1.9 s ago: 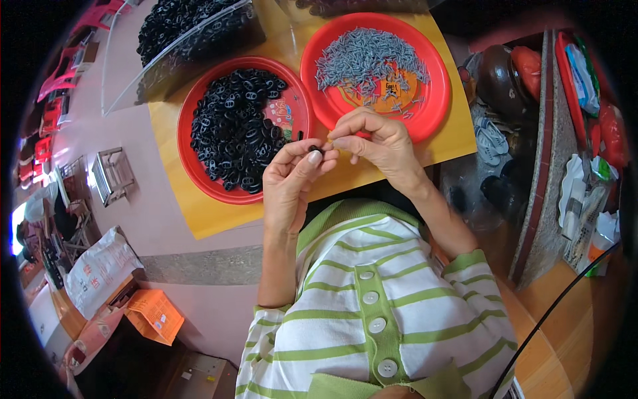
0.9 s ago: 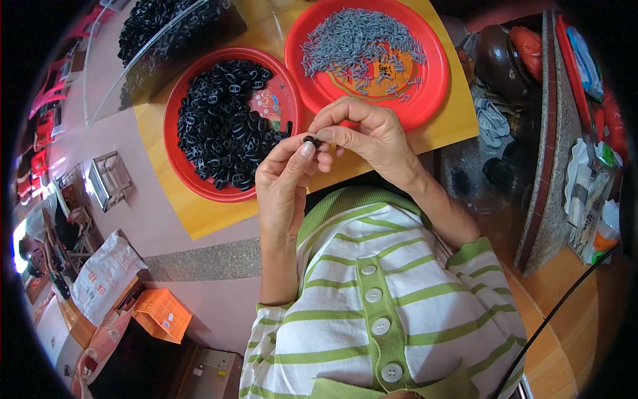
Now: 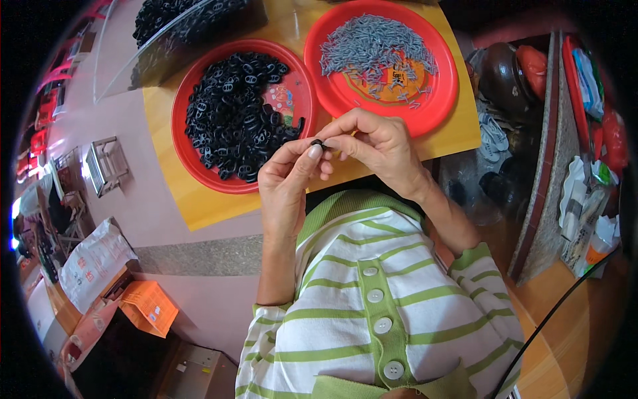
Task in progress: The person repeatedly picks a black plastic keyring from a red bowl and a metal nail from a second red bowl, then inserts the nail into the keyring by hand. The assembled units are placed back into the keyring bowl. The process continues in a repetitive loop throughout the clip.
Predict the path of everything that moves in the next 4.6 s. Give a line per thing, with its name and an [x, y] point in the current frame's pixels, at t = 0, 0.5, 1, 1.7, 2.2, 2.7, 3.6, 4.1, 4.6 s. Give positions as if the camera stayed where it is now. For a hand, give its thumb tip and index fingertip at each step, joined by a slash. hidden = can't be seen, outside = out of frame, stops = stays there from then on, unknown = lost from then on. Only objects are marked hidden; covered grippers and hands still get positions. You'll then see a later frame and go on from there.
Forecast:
black plastic ring: [317, 144] [296, 146] [291, 148] [276, 137] [293, 133] [303, 138] [305, 135] [298, 127] [307, 135]
small grey metal nail: [323, 143] [300, 144] hidden hidden hidden hidden hidden hidden hidden
black plastic ring: hidden hidden hidden [296, 125] [317, 119] [317, 126] [309, 130] [303, 127] [311, 134]
left hand: [313, 149]/[320, 141] [293, 150]/[299, 144] [287, 152]/[295, 146] [275, 143]/[279, 133] [291, 138]/[297, 130] [301, 142]/[306, 136] [303, 141]/[307, 129] [283, 133]/[293, 126] [301, 141]/[297, 117]
right hand: [334, 142]/[326, 134] [309, 136]/[302, 133] [285, 120]/[278, 110] [305, 126]/[302, 118] [326, 124]/[311, 107] [328, 130]/[316, 116] [321, 132]/[314, 125] [309, 143]/[305, 116] [317, 152]/[317, 131]

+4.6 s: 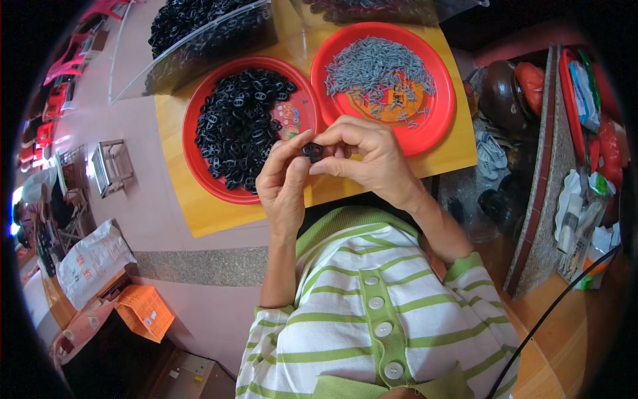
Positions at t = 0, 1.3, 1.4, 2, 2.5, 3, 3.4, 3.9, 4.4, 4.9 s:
black plastic ring: hidden hidden hidden [276, 124] [300, 133] [305, 149] [309, 151] stops
small grey metal nail: hidden hidden hidden hidden hidden [349, 130] [336, 142] [319, 153] stops
left hand: [305, 157]/[302, 134] [256, 142]/[252, 134] [255, 140]/[250, 133] [280, 130]/[271, 120] [294, 135]/[293, 130] [289, 154]/[292, 147] [303, 154]/[304, 140] [317, 156]/[320, 148] [305, 156]/[314, 148] [310, 155]/[317, 150]
right hand: [320, 168]/[320, 148] outside outside [361, 119]/[363, 113] [366, 124]/[367, 120] [362, 133]/[356, 126] [346, 148]/[342, 138] [329, 156]/[327, 146] [327, 146]/[323, 141] [327, 151]/[321, 146]

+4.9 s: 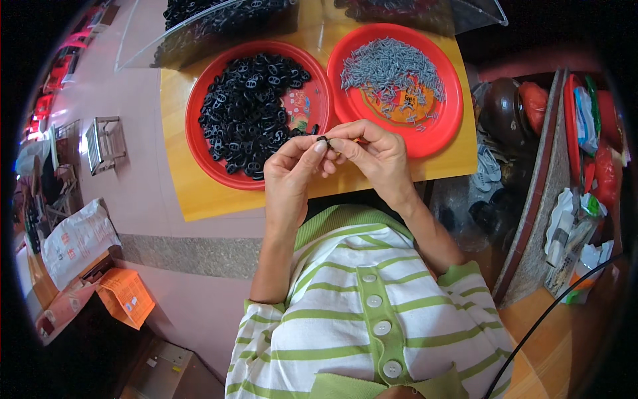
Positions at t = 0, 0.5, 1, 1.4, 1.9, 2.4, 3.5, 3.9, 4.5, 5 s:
black plastic ring: [323, 141] [314, 146] [289, 141] [292, 140] [287, 129] [305, 129] [310, 128] [317, 128] [309, 123] [314, 128]
black plastic ring: hidden hidden hidden [284, 115] [303, 113] [319, 120] [317, 122] [322, 124] [313, 123] [318, 127]
left hand: [320, 145]/[327, 140] [312, 151]/[318, 146] [288, 145]/[293, 141] [290, 144]/[292, 141] [286, 132]/[289, 128] [305, 133]/[306, 128] [306, 135]/[313, 126] [314, 133]/[322, 126] [295, 126]/[304, 126] [302, 132]/[309, 135]
right hand: [338, 142]/[333, 137] [329, 141]/[325, 139] [300, 125]/[299, 121] [291, 120]/[287, 110] [316, 110]/[308, 113] [336, 119]/[326, 120] [329, 123]/[326, 122] [330, 126]/[330, 126] [317, 141]/[320, 113] [326, 142]/[324, 119]

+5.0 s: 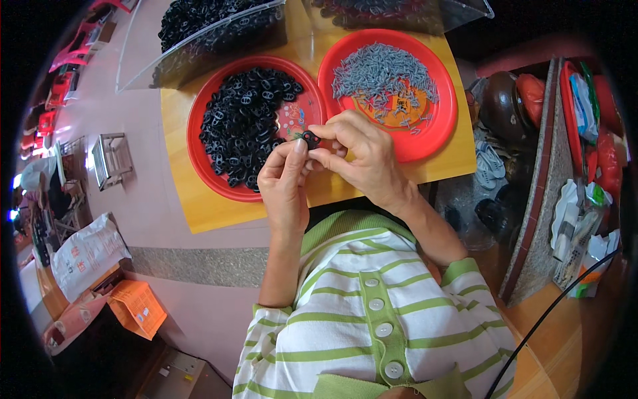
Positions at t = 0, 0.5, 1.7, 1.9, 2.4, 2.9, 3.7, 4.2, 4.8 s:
black plastic ring: [308, 140] [309, 140] [323, 159] [323, 164] [359, 51] hidden hidden hidden hidden
black plastic ring: [312, 139] [313, 137] [326, 159] [326, 164] [361, 51] hidden hidden hidden hidden
left hand: [297, 144]/[304, 146] [298, 147]/[306, 143] [319, 166]/[317, 148] [320, 170]/[317, 156] [278, 169]/[254, 139] [269, 184]/[243, 144] [286, 137]/[277, 115] [295, 122]/[290, 115] [284, 137]/[282, 136]
right hand: [320, 153]/[316, 131] [323, 141]/[315, 133] [329, 172]/[328, 155] [327, 176]/[327, 161] [366, 65]/[366, 47] outside [374, 129]/[373, 119] [381, 124]/[379, 117] [371, 106]/[374, 104]

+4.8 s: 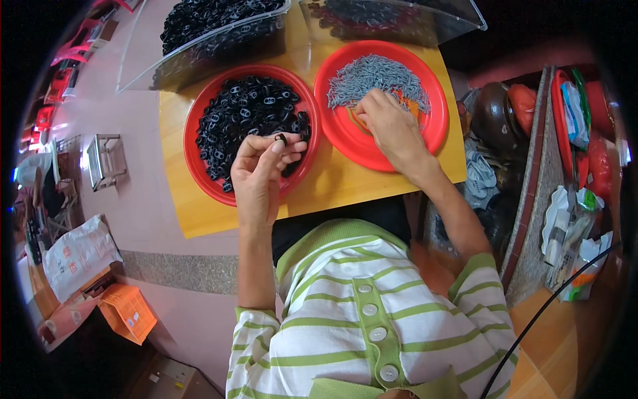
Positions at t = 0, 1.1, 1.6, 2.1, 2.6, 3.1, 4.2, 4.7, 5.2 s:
black plastic ring: [280, 138] [322, 157] [311, 163] [311, 161] [308, 159] [307, 161] [296, 147] stops
small grey metal nail: hidden [341, 145] [324, 155] [315, 157] [313, 157] [311, 159] hidden hidden hidden
black plastic ring: hidden hidden hidden hidden hidden hidden [311, 130] [311, 140] [304, 142]
left hand: [279, 144]/[278, 143] [323, 160]/[321, 151] [311, 169]/[317, 152] [306, 167]/[316, 160] [302, 165]/[312, 159] [304, 165]/[311, 161] [292, 152]/[300, 147] stops
right hand: [365, 116]/[368, 113] [350, 148]/[347, 139] [335, 156]/[333, 149] [325, 158]/[323, 153] [321, 156]/[319, 153] [320, 157]/[317, 156] [320, 124]/[308, 121] [321, 138]/[308, 130] [315, 144]/[305, 134]

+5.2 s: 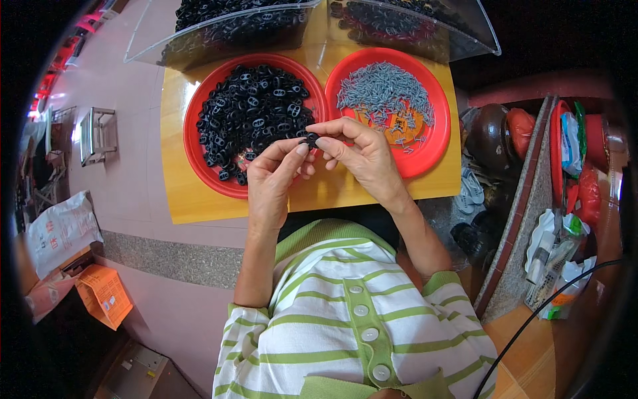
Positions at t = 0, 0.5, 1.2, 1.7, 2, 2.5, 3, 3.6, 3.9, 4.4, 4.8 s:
black plastic ring: [304, 143] [309, 145] [311, 140] [318, 162] [317, 163] hidden hidden hidden hidden hidden hidden
black plastic ring: [312, 139] [312, 141] [315, 141] [321, 161] [320, 164] hidden hidden hidden hidden hidden hidden
small grey metal nail: hidden hidden hidden hidden hidden hidden hidden [347, 112] [353, 119] [329, 143] [313, 147]
left hand: [301, 147]/[308, 142] [307, 148]/[315, 143] [301, 144]/[308, 135] [312, 167]/[311, 154] [311, 165]/[310, 157] [303, 112]/[308, 103] [304, 117]/[307, 110] [295, 146]/[303, 135] [291, 148]/[302, 139] [303, 153]/[307, 140] [303, 158]/[311, 150]
right hand: [323, 141]/[313, 130] [323, 143]/[314, 134] [318, 155]/[320, 131] [324, 173]/[323, 157] [322, 170]/[319, 161] [446, 18]/[454, 2] [349, 119]/[354, 117] [351, 117]/[357, 113] [358, 122]/[357, 116] [339, 142]/[334, 138] [324, 146]/[318, 141]

